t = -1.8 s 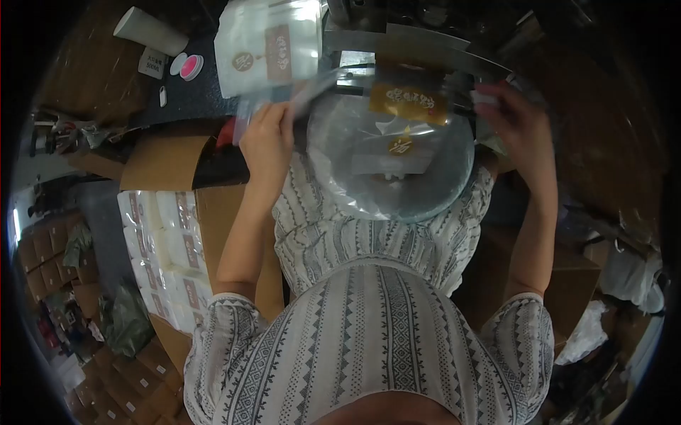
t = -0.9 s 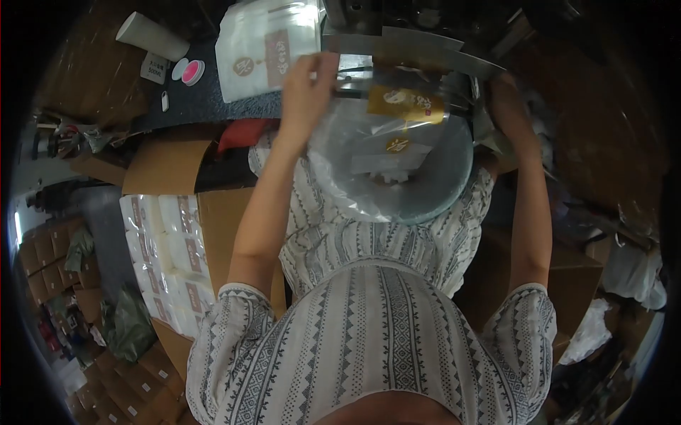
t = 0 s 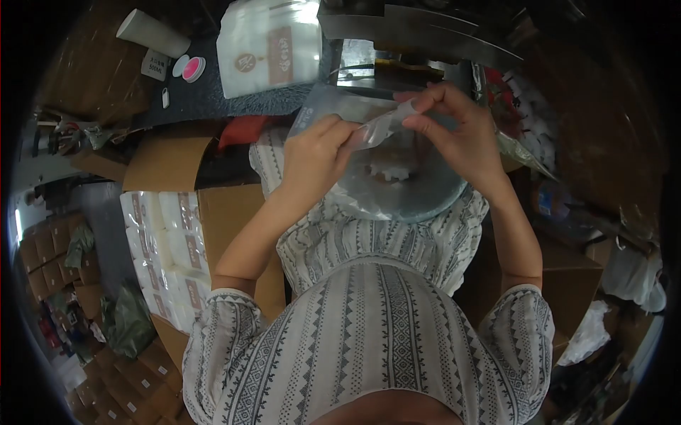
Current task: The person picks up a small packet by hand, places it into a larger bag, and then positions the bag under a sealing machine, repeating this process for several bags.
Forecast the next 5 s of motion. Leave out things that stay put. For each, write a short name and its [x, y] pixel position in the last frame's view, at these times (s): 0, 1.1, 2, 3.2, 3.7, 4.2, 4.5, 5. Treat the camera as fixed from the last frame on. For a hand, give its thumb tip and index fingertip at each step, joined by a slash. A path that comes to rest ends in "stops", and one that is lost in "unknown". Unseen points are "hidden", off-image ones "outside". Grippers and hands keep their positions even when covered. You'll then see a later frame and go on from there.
clear pouch with gold label: [351, 119] [402, 124] hidden hidden hidden hidden hidden hidden
clear pouch with gold label: [269, 53] [280, 83] [378, 128] hidden hidden hidden hidden hidden
clear pouch with gold label: hidden hidden [268, 54] [351, 122] [380, 124] [401, 133] [403, 126] hidden
clear pouch with gold label: hidden hidden hidden hidden hidden [269, 51] [275, 55] [351, 118]
small white plastic spout: hidden [501, 94] [415, 94] hidden hidden hidden hidden hidden
small white plastic spout: hidden hidden hidden [390, 110] [433, 116] hidden hidden hidden
left hand: [356, 132]/[352, 129] [292, 107]/[290, 88] [378, 134]/[378, 127] [346, 134]/[346, 129] [390, 135]/[380, 128] [396, 89]/[400, 98] [308, 93]/[292, 69] [322, 121]/[323, 116]
right hand: [410, 119]/[422, 107] [506, 106]/[506, 88] [416, 110]/[412, 86] [401, 117]/[385, 101] [447, 121]/[433, 106] [501, 115]/[503, 98] [511, 111]/[509, 98] [407, 105]/[399, 86]

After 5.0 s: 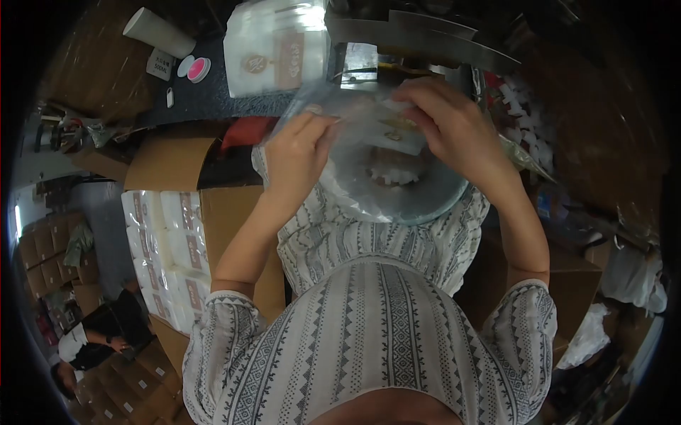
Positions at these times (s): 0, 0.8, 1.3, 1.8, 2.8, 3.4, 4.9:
clear pouch with gold label: [356, 119] [408, 148] [405, 131] [405, 131] hidden hidden hidden
clear pouch with gold label: hidden [276, 54] [276, 54] [285, 85] [314, 113] [337, 123] [404, 133]
small white plastic spout: [398, 105] [432, 93] [423, 81] [413, 69] hidden hidden hidden
left hand: [327, 122]/[328, 117] [404, 130]/[402, 127] [331, 69]/[317, 59] [295, 107]/[297, 95] [322, 122]/[321, 119] [346, 137]/[345, 133] [340, 69]/[319, 54]
right hand: [410, 108]/[402, 89] [451, 101]/[445, 86] [503, 104]/[501, 92] [522, 114]/[523, 107] [493, 106]/[488, 87] [462, 122]/[464, 115] [506, 108]/[509, 101]

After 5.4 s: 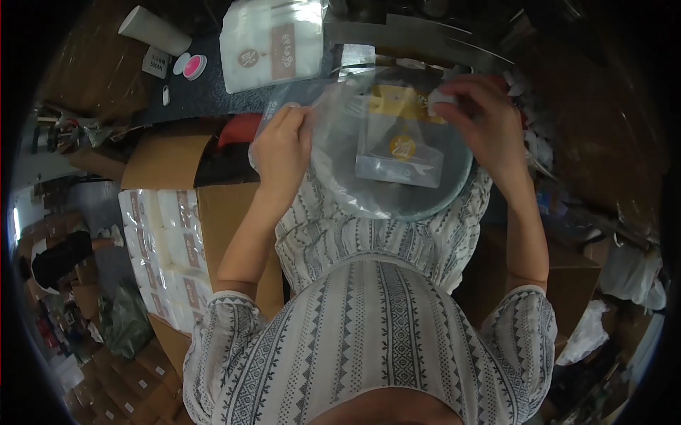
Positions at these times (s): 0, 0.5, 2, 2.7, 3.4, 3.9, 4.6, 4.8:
clear pouch with gold label: [309, 106] [383, 126] hidden hidden hidden hidden hidden hidden
clear pouch with gold label: hidden [272, 48] [274, 83] [402, 126] [402, 120] hidden hidden hidden
clear pouch with gold label: hidden hidden hidden [268, 79] [272, 93] [333, 106] [339, 125] [357, 163]
small white plastic spout: [441, 101] [426, 104] hidden hidden hidden hidden hidden hidden
left hand: [310, 117]/[308, 113] [387, 137]/[381, 135] [298, 106]/[293, 95] [398, 94]/[399, 102] [287, 112]/[281, 94] [329, 124]/[327, 118] [326, 150]/[325, 144] [333, 180]/[334, 174]
right hand: [444, 103]/[448, 87] [420, 104]/[431, 91] [409, 106]/[413, 84] [463, 101]/[469, 78] [507, 102]/[517, 91] [465, 99]/[465, 92] [409, 141]/[409, 133] [395, 136]/[397, 130]

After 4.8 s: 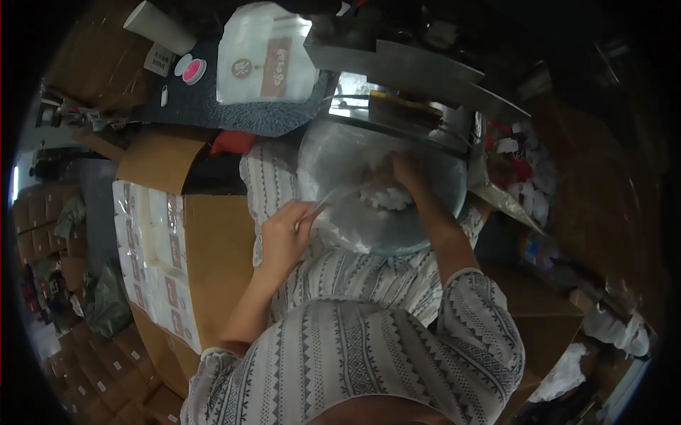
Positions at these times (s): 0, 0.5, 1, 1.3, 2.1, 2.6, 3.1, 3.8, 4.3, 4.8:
clear pouch with gold label: [338, 200] [356, 210] [352, 186] [356, 184] [386, 172] [387, 161] hidden hidden hidden hidden
clear pouch with gold label: [266, 58] [266, 58] [266, 58] [266, 58] [266, 58] [268, 107] [280, 123] [387, 167] [390, 164] hidden
clear pouch with gold label: hidden hidden hidden hidden hidden hidden hidden [259, 103] [266, 105] [358, 177]
small white plastic spout: hidden hidden [396, 194] [395, 174] hidden hidden hidden hidden hidden hidden
small white plastic spout: hidden hidden hidden hidden hidden [481, 147] [391, 144] hidden hidden hidden
small white plastic spout: hidden hidden hidden hidden hidden hidden hidden hidden [489, 146] [394, 141]
left hand: [312, 213]/[314, 208] [334, 221]/[332, 219] [338, 184]/[335, 180] [341, 185]/[336, 182] [386, 128]/[387, 139] [275, 140]/[274, 136] [282, 136]/[282, 129] [391, 127]/[395, 135] [277, 132]/[272, 115] [349, 185]/[349, 178]
right hand: [390, 164]/[394, 157] [405, 163]/[404, 160] [396, 202]/[390, 188] [405, 179]/[402, 162] [506, 147]/[505, 133] [476, 160]/[481, 143] [394, 159]/[396, 138] [476, 154]/[477, 135] [482, 157]/[490, 146] [398, 161]/[391, 134]

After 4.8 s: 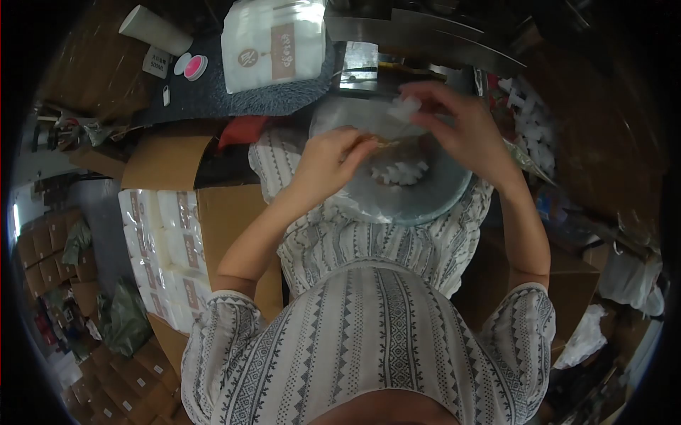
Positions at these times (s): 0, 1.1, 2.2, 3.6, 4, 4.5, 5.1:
clear pouch with gold label: [378, 140] [407, 126] hidden hidden hidden hidden hidden
clear pouch with gold label: [273, 49] [274, 75] [356, 128] hidden hidden hidden hidden
clear pouch with gold label: hidden hidden [274, 76] [345, 121] [402, 132] [403, 127] hidden
clear pouch with gold label: hidden hidden hidden [275, 71] [275, 71] [281, 93] [360, 132]
small white plastic spout: [404, 107] [413, 71] hidden hidden hidden hidden hidden
left hand: [370, 148]/[369, 142] [308, 100]/[290, 75] [351, 145]/[353, 135] [339, 135]/[337, 127] [403, 107]/[401, 118] [305, 109]/[295, 96] [365, 145]/[364, 140]
right hand: [416, 118]/[407, 94] [517, 118]/[521, 105] [406, 131]/[402, 107] [429, 124]/[424, 105] [472, 110]/[473, 92] [503, 111]/[507, 101] [401, 130]/[414, 105]

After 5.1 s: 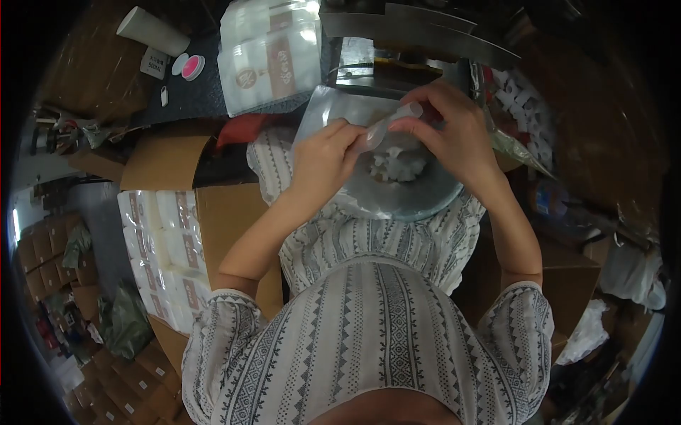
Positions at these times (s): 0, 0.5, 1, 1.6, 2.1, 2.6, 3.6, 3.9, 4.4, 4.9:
clear pouch with gold label: [356, 125] [401, 123] [401, 120] hidden hidden hidden hidden hidden hidden hidden
clear pouch with gold label: [270, 68] [270, 68] [278, 93] [380, 129] [401, 122] [401, 121] hidden hidden hidden hidden
clear pouch with gold label: hidden hidden hidden [270, 68] [270, 68] [286, 100] [393, 144] [400, 128] [399, 123] hidden
clear pouch with gold label: hidden hidden hidden hidden hidden hidden [271, 77] [271, 77] [283, 99] [384, 143]
small white plastic spout: hidden hidden [485, 101] [421, 101] hidden hidden hidden hidden hidden hidden
small white plastic spout: hidden hidden hidden hidden hidden hidden hidden hidden [450, 103] [411, 89]
left hand: [362, 139]/[361, 135] [400, 83]/[402, 93] [286, 116]/[283, 108] [390, 133]/[384, 132] [390, 84]/[390, 89] [296, 118]/[287, 107] [387, 134]/[385, 133] [396, 88]/[398, 100] [290, 117]/[284, 110] [385, 133]/[381, 131]
right hand: [398, 124]/[410, 99] [494, 93]/[497, 81] [485, 105]/[486, 93] [421, 109]/[417, 89] [514, 119]/[521, 107] [494, 107]/[502, 92] [428, 107]/[426, 83] [504, 115]/[505, 104] [457, 106]/[458, 93] [425, 95]/[427, 76]

